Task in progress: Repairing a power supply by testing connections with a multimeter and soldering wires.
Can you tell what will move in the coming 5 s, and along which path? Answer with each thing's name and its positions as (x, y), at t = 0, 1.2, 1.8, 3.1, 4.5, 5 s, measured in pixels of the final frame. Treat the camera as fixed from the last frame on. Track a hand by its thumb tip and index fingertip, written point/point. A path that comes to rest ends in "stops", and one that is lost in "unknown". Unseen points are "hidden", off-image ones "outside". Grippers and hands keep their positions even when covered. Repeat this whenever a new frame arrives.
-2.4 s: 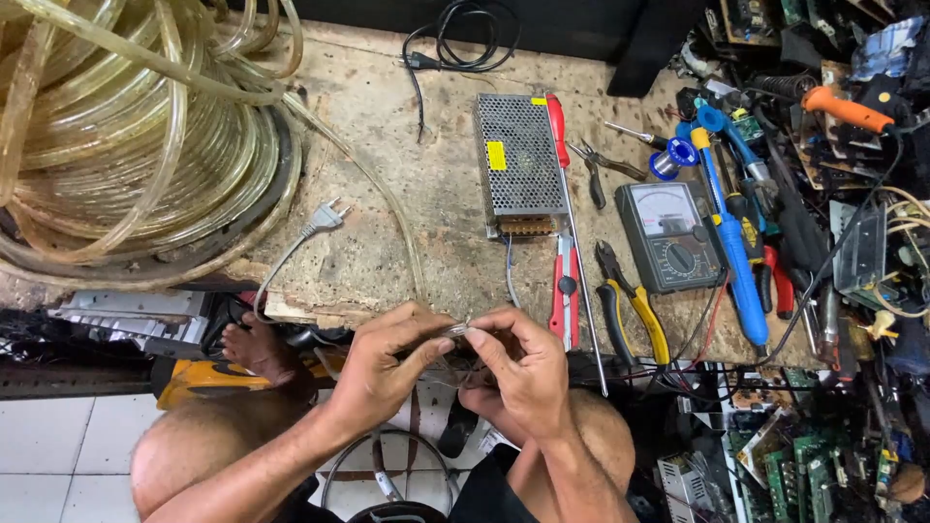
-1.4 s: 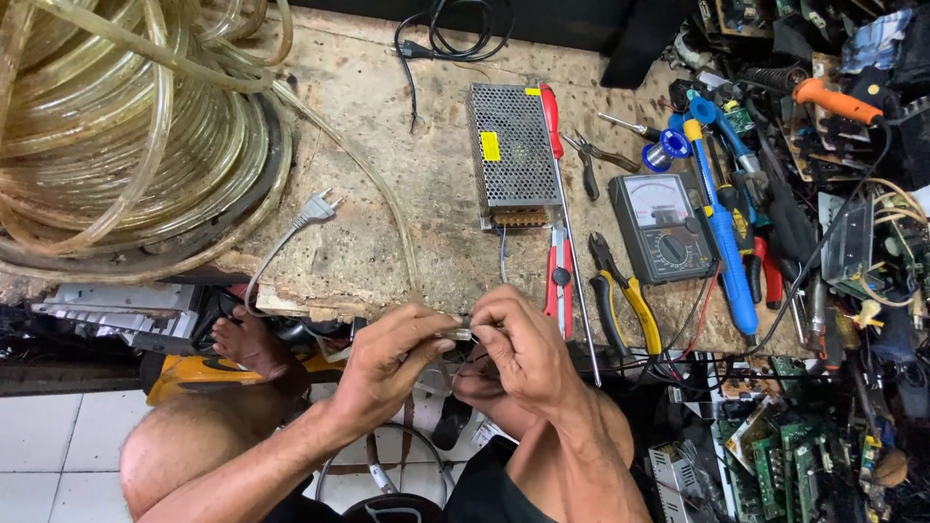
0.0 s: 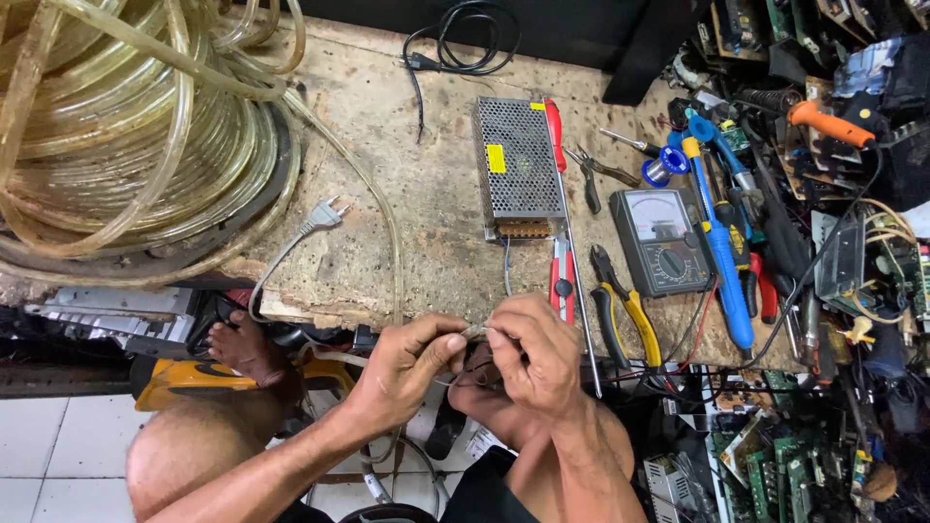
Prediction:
clear rope light end: (465, 336) (467, 330) (470, 334) (481, 374) (456, 341) (459, 329)
left hand: (459, 342)/(475, 339) (454, 327)/(480, 315) (463, 334)/(486, 314) (479, 384)/(479, 378) (455, 355)/(458, 342) (459, 342)/(461, 321)
right hand: (492, 332)/(492, 331) (510, 318)/(502, 314) (726, 403)/(727, 399) (498, 366)/(490, 367) (673, 381)/(689, 370) (590, 372)/(595, 359)

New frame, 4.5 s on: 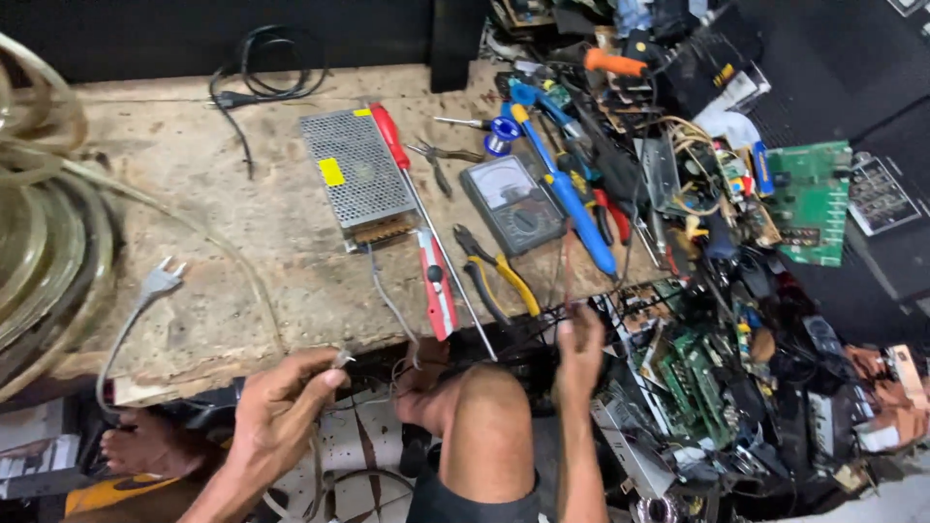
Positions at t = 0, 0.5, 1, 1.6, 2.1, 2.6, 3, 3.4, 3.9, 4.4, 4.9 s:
clear rope light end: (337, 362) (336, 349) (332, 349) (338, 327) (339, 314) (335, 301) (336, 305) (339, 305) (339, 307) (346, 311) (353, 319)
red and black multimeter probes: hidden hidden hidden (601, 436) (709, 374) (411, 336) (428, 340) (413, 363) (419, 358) (409, 361) (404, 371)
left hand: (338, 375)/(342, 362) (338, 362)/(338, 341) (335, 361)/(350, 338) (339, 338)/(350, 314) (344, 322)/(358, 297) (331, 309)/(356, 288) (334, 315)/(350, 291) (336, 317)/(353, 293) (336, 317)/(353, 293) (343, 321)/(357, 298) (351, 329)/(367, 307)
right hand: (567, 325)/(581, 311) (505, 343)/(507, 329) (597, 492)/(601, 497) (572, 432)/(557, 410) (697, 394)/(665, 405) (389, 336)/(379, 313) (381, 330)/(378, 308) (369, 349)/(369, 326) (365, 348)/(366, 320) (361, 347)/(364, 327) (359, 347)/(358, 327)

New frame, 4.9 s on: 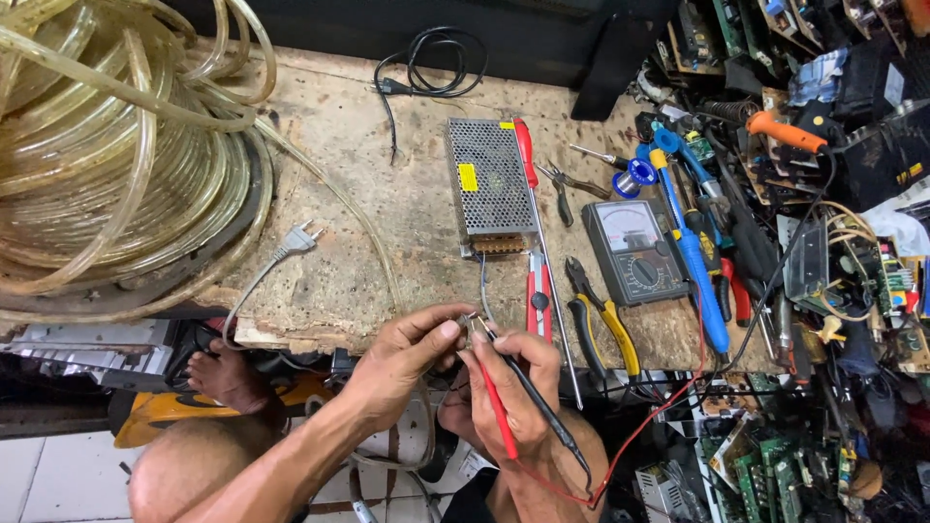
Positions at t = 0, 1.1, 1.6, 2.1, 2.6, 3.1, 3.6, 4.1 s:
clear rope light end: (461, 321) (461, 330) (463, 329) (463, 338) stops
red and black multimeter probes: (513, 392) (510, 400) (527, 395) (539, 380) stops
left hand: (458, 330)/(474, 312) (455, 338)/(473, 323) (457, 333)/(476, 318) (453, 338)/(476, 327) stops

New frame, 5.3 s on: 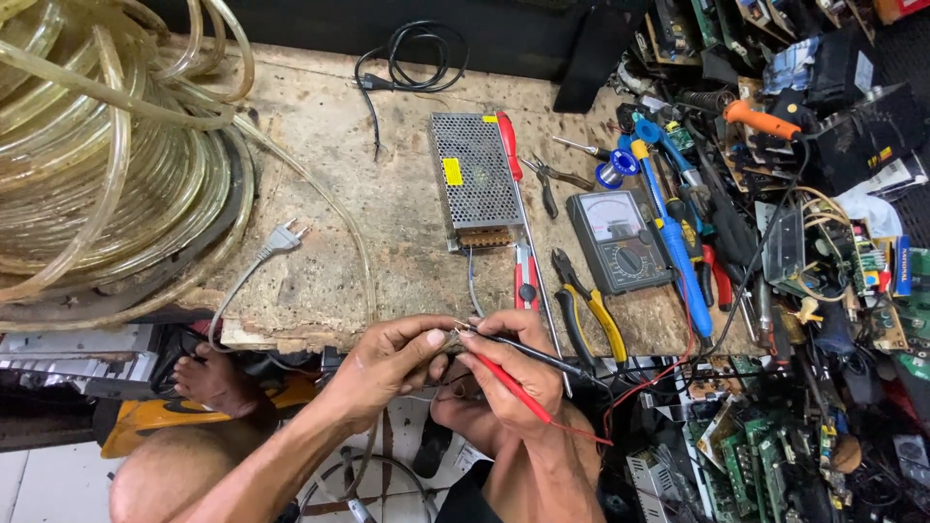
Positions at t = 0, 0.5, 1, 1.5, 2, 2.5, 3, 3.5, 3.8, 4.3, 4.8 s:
clear rope light end: (450, 337) (447, 336) (448, 336) (444, 327) (435, 323) (441, 320) (440, 320) (437, 320) (438, 320) (436, 323) (439, 329)
red and black multimeter probes: (523, 372) (524, 371) (523, 370) (524, 373) (708, 339) (711, 271) (790, 287) (773, 451) (670, 472) (652, 486) (567, 429)
right hand: (465, 355)/(466, 335) (465, 354)/(466, 332) (463, 354)/(465, 332) (468, 360)/(478, 334) (670, 308)/(656, 285) (634, 261)/(631, 251) (785, 257)/(748, 237) (761, 428)/(760, 404) (670, 469)/(633, 437) (623, 490)/(616, 469) (509, 411)/(518, 394)

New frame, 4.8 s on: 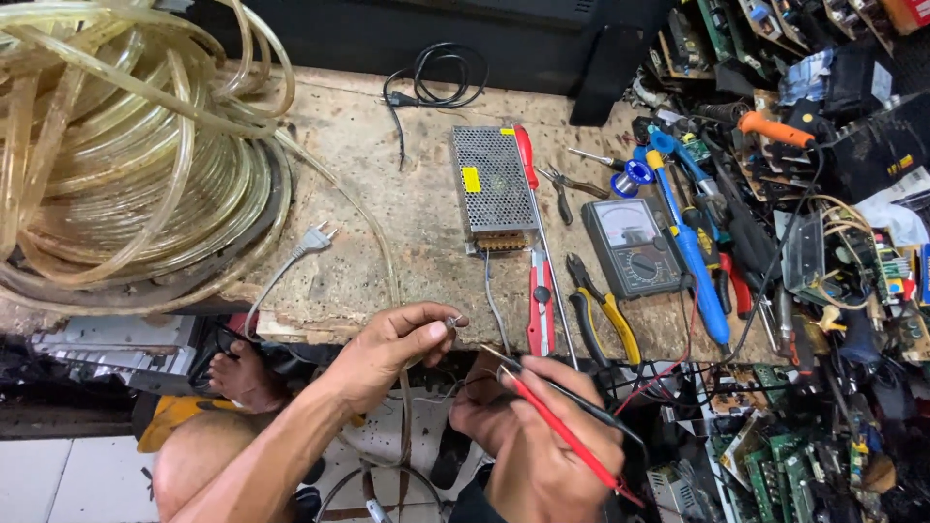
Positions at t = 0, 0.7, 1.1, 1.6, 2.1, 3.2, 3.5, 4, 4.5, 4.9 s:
clear rope light end: (450, 323) (450, 327) (452, 328) (451, 330) (444, 319) (442, 339) stops
red and black multimeter probes: (567, 413) (501, 387) (500, 388) (502, 386) (529, 374) (511, 368) stops
left hand: (443, 330)/(462, 321) (446, 330)/(459, 324) (446, 333)/(460, 323) (444, 334)/(457, 325) (436, 319)/(456, 330) (432, 332)/(453, 359) (434, 331)/(451, 359) (431, 332)/(436, 361) (432, 332)/(441, 359) (435, 333)/(451, 362)
right hand: (512, 394)/(521, 379) (457, 360)/(470, 337) (457, 357)/(471, 336) (459, 354)/(474, 331) (485, 361)/(487, 338) (474, 365)/(476, 343) (473, 365)/(476, 343) (474, 364)/(477, 342) (474, 363)/(477, 343) (482, 368)/(483, 348)

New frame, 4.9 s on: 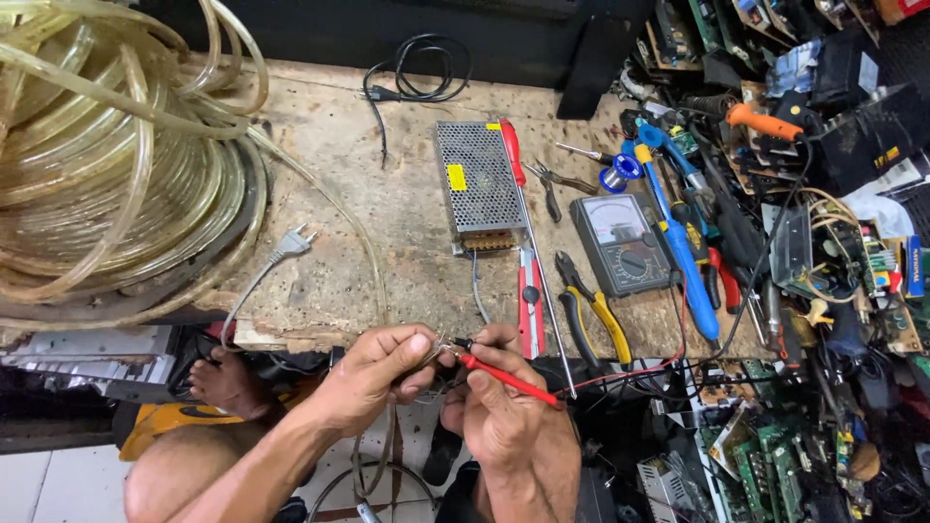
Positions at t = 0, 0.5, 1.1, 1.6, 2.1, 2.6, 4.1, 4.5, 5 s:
clear rope light end: (434, 347) (434, 348) (425, 329) (415, 337) (421, 345) (412, 326) (375, 397) (376, 402) (375, 406)
red and black multimeter probes: (509, 373) (507, 374) (548, 374) (664, 462) (589, 438) (499, 385) (452, 411) (444, 418) (429, 406)
left hand: (425, 339)/(443, 368) (425, 338)/(447, 366) (419, 330)/(437, 337) (409, 344)/(434, 333) (416, 352)/(435, 331) (403, 334)/(429, 302) (402, 387)/(383, 398) (397, 415)/(389, 405) (397, 400)/(404, 405)
right hand: (475, 374)/(476, 353) (470, 372)/(476, 353) (519, 371)/(526, 350) (652, 456)/(650, 443) (536, 423)/(544, 398) (458, 370)/(459, 347) (383, 416)/(385, 382) (378, 416)/(371, 397) (375, 405)/(373, 390)

